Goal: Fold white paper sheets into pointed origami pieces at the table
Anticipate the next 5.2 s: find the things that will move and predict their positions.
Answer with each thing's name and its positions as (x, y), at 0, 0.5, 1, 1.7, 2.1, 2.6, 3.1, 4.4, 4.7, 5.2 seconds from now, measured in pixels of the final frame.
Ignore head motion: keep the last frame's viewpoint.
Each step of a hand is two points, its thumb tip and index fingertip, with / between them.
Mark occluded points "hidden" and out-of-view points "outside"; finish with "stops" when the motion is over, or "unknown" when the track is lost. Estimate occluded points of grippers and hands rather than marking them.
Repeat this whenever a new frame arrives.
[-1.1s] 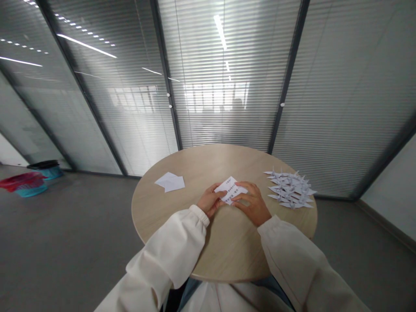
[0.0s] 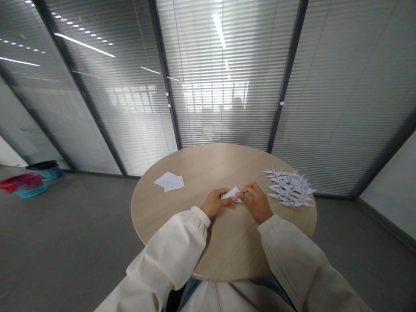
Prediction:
left hand: (239, 201)/(237, 197) (238, 199)/(237, 200) (239, 201)/(237, 204) (239, 202)/(238, 204) (239, 202)/(235, 202) (232, 190)/(228, 187) (224, 181)/(224, 189) (232, 186)/(232, 194) (233, 189)/(232, 197) (236, 192)/(240, 201)

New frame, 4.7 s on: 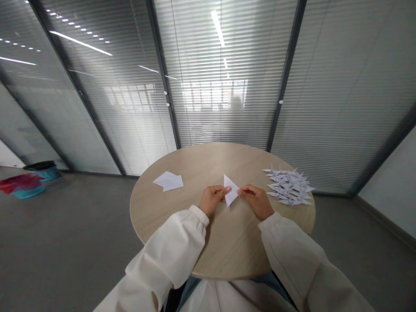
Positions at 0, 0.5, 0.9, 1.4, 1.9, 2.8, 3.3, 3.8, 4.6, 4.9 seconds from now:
left hand: (232, 188)/(231, 196) (235, 191)/(239, 200) (237, 197)/(242, 201) (238, 199)/(243, 201) (240, 203)/(242, 207) (232, 189)/(231, 188) (227, 184)/(226, 189) (222, 179)/(223, 191) (226, 185)/(225, 192) (228, 187)/(228, 188)

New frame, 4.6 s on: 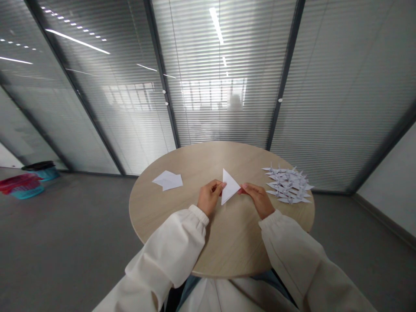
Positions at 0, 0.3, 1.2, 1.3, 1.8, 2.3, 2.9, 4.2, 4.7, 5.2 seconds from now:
white paper square with writing: (229, 187) (229, 187) (231, 188) (231, 189) (231, 189) (232, 190) (229, 192) (234, 187) (233, 184) (234, 179)
left hand: (226, 184)/(225, 190) (228, 185)/(228, 187) (230, 185)/(236, 183) (229, 184)/(235, 182) (232, 186)/(236, 184) (230, 187)/(232, 187) (229, 191)/(229, 190) (235, 196)/(234, 192) (231, 191)/(229, 182) (224, 184)/(224, 179)
right hand: (244, 184)/(240, 194) (239, 188)/(238, 195) (236, 194)/(235, 197) (237, 192)/(236, 196) (235, 194)/(235, 195) (245, 185)/(245, 186) (244, 196)/(233, 184) (236, 194)/(240, 177) (239, 192)/(243, 178) (244, 186)/(248, 178)

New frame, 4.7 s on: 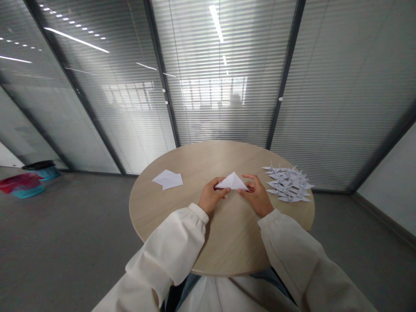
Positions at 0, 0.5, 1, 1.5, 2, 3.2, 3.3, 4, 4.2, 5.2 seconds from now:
white paper square with writing: (233, 183) (234, 178) (233, 175) (231, 179) (230, 182) (231, 192) (231, 193) (232, 193) (230, 192) (234, 190)
left hand: (231, 190)/(229, 181) (224, 183)/(224, 178) (216, 176)/(220, 175) (221, 178)/(222, 180) (226, 184)/(225, 180) (231, 189)/(229, 189) (232, 190)/(230, 190) (232, 190)/(231, 189) (230, 188)/(229, 186) (232, 188)/(234, 189)
right hand: (239, 191)/(243, 177) (244, 185)/(248, 177) (248, 182)/(249, 175) (243, 184)/(244, 177) (243, 184)/(245, 175) (239, 189)/(239, 185) (240, 188)/(240, 185) (240, 188)/(241, 175) (236, 193)/(230, 189) (237, 190)/(236, 188)

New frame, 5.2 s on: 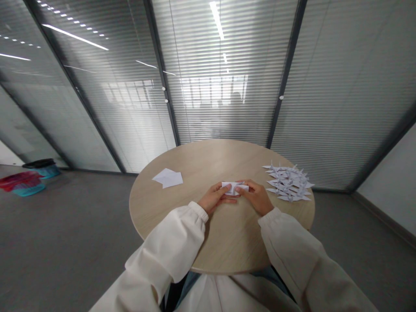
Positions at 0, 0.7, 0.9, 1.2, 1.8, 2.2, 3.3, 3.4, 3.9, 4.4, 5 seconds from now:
left hand: (232, 186)/(234, 187) (236, 193)/(231, 182) (236, 193)/(233, 184) (236, 192)/(234, 185) (234, 192)/(232, 182) (235, 195)/(233, 183) (231, 185)/(229, 186) (231, 184)/(228, 187) (227, 181)/(227, 186) (230, 183)/(229, 188) (234, 188)/(232, 194)
right hand: (236, 189)/(236, 187) (237, 189)/(242, 187) (237, 188)/(242, 181) (237, 188)/(239, 184) (237, 188)/(239, 187) (236, 190)/(236, 190) (236, 192)/(235, 192) (235, 192)/(234, 193) (235, 193)/(234, 194) (235, 192)/(235, 193) (236, 190)/(236, 191)

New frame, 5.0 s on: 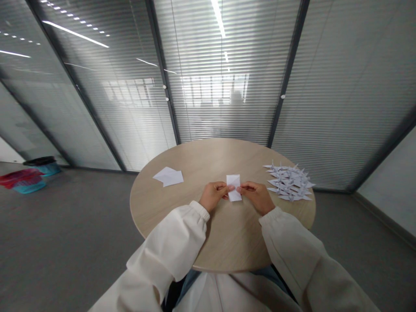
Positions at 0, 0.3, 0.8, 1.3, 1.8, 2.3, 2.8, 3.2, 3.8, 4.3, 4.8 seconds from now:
left hand: (235, 187)/(233, 193) (236, 189)/(234, 195) (235, 187)/(234, 195) (236, 189)/(234, 193) (237, 191)/(235, 195) (238, 192)/(234, 199) (238, 193)/(235, 200) (240, 194)/(236, 201) (239, 193)/(234, 203) (238, 191)/(233, 203) (238, 191)/(236, 201)
right hand: (238, 189)/(237, 190) (237, 189)/(237, 190) (237, 190)/(236, 189) (238, 189)/(237, 189) (239, 187)/(238, 187) (241, 185)/(240, 185) (242, 184)/(241, 185) (242, 183)/(242, 183) (244, 181)/(244, 182) stops

